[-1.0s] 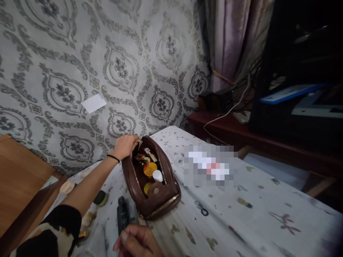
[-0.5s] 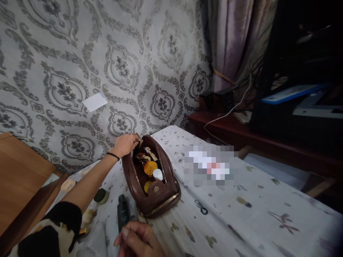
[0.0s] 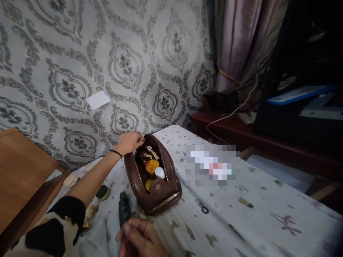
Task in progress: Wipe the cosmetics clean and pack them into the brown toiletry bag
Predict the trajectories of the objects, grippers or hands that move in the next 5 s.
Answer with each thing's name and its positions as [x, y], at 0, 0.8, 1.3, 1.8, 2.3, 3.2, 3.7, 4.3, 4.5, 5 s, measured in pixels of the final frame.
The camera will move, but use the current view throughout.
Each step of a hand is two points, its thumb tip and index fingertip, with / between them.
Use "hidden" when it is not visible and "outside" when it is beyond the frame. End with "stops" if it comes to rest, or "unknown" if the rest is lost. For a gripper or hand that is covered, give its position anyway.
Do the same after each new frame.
cream jar with blue lid: [70, 181] [70, 181] [70, 181] [70, 181] [70, 181] [73, 181] [76, 198] [90, 223] [87, 220] [95, 216]
white wiping cloth: [98, 238] [98, 238] [98, 238] [98, 238] [98, 238] [98, 238] [98, 238] [98, 238] [98, 238] outside
left hand: [143, 141]/[139, 142] [147, 145]/[142, 144] [147, 144]/[144, 139] [116, 166]/[121, 164] [89, 206]/[95, 206] [76, 182]/[73, 176] [68, 201]/[69, 195] [90, 237]/[81, 220] [83, 237]/[78, 215] outside
right hand: [126, 221]/[119, 240] [123, 220]/[118, 241] [122, 221]/[119, 240] [121, 222]/[121, 238] [110, 239]/[116, 251] [116, 233]/[123, 246] [98, 241]/[103, 237] [78, 232]/[87, 220] [74, 233]/[86, 219] [88, 218]/[98, 209]

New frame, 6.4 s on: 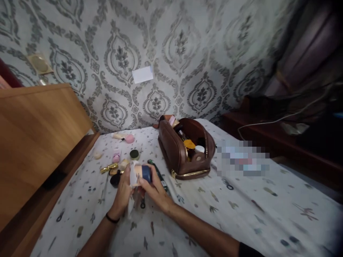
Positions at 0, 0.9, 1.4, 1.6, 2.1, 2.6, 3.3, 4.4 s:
cream jar with blue lid: [143, 173] [139, 176] [138, 180] [138, 183] [139, 185] [138, 182] [141, 176] [140, 178]
white wiping cloth: hidden hidden [122, 170] [130, 175] [128, 185] [128, 199] [122, 188] [122, 188]
right hand: [139, 178]/[141, 169] [133, 185]/[139, 171] [132, 192]/[136, 176] [133, 194]/[136, 181] [135, 195]/[137, 179] [136, 192]/[136, 171] [136, 185]/[143, 165] [142, 178]/[143, 169]

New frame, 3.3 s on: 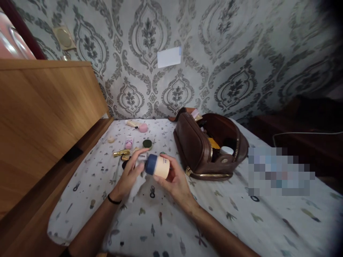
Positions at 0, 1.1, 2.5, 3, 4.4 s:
white wiping cloth: [138, 175] [139, 176] [140, 172] [140, 171] [149, 156]
left hand: [144, 162]/[148, 151] [151, 174]/[151, 159] [154, 178]/[152, 159] [151, 175]/[151, 159] [157, 176]/[146, 149]
right hand: [153, 176]/[159, 156] [160, 170]/[159, 160] [161, 164]/[157, 170] [157, 170]/[155, 163] [159, 175]/[153, 161]

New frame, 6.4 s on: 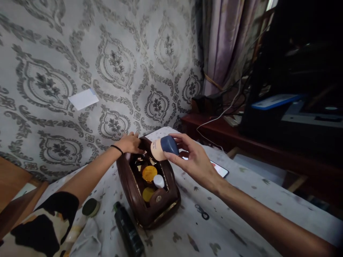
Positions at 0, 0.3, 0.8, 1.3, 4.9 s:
cream jar with blue lid: [165, 148] [157, 146] [135, 151] [131, 149] hidden
left hand: [144, 152]/[137, 148] [137, 149]/[137, 147] [130, 149]/[131, 149] [125, 152]/[128, 149] [122, 146]/[126, 141]
right hand: [165, 153]/[167, 139] [157, 151]/[156, 135] [138, 158]/[135, 149] [136, 158]/[131, 146] [131, 152]/[128, 151]

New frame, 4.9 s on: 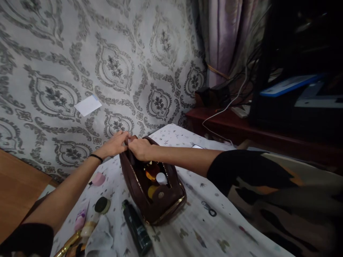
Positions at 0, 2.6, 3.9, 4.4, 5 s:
pale pink cosmetic tube: [128, 142] [135, 156] stops
left hand: [126, 147]/[129, 142] [133, 157]/[136, 152] [134, 154]/[130, 154] [133, 153]/[133, 151] [135, 154]/[134, 153]
right hand: [134, 153]/[131, 152] [123, 145]/[126, 144] [132, 151]/[133, 152] [129, 153]/[133, 151] [131, 150]/[134, 151]

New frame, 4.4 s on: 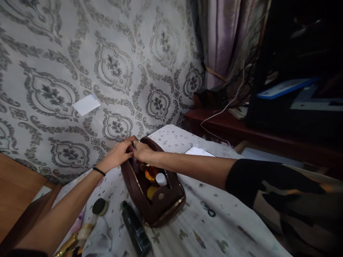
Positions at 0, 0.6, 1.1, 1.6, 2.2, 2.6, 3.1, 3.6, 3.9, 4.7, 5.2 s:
white wiping cloth: [98, 238] [98, 238] [98, 238] [98, 238] [98, 238] [98, 238] [98, 238] [98, 238] [98, 238] outside outside
round pink jar: [100, 181] [100, 181] [100, 181] [100, 181] [100, 181] [100, 181] [100, 179] [96, 185] [112, 228] [114, 239] outside
left hand: [133, 153]/[132, 151] [135, 154]/[133, 153] [121, 155]/[121, 158] [104, 219]/[106, 220] outside [82, 208]/[85, 206] [100, 180]/[96, 177] [94, 189]/[93, 182] [106, 244]/[105, 218] [86, 255]/[92, 252] outside
right hand: [129, 154]/[132, 151] [131, 150]/[134, 151] [139, 145]/[136, 145] [142, 184]/[138, 185] outside [131, 254]/[117, 256] [131, 256]/outside outside/[110, 253] outside/[106, 227] outside/[101, 239] outside

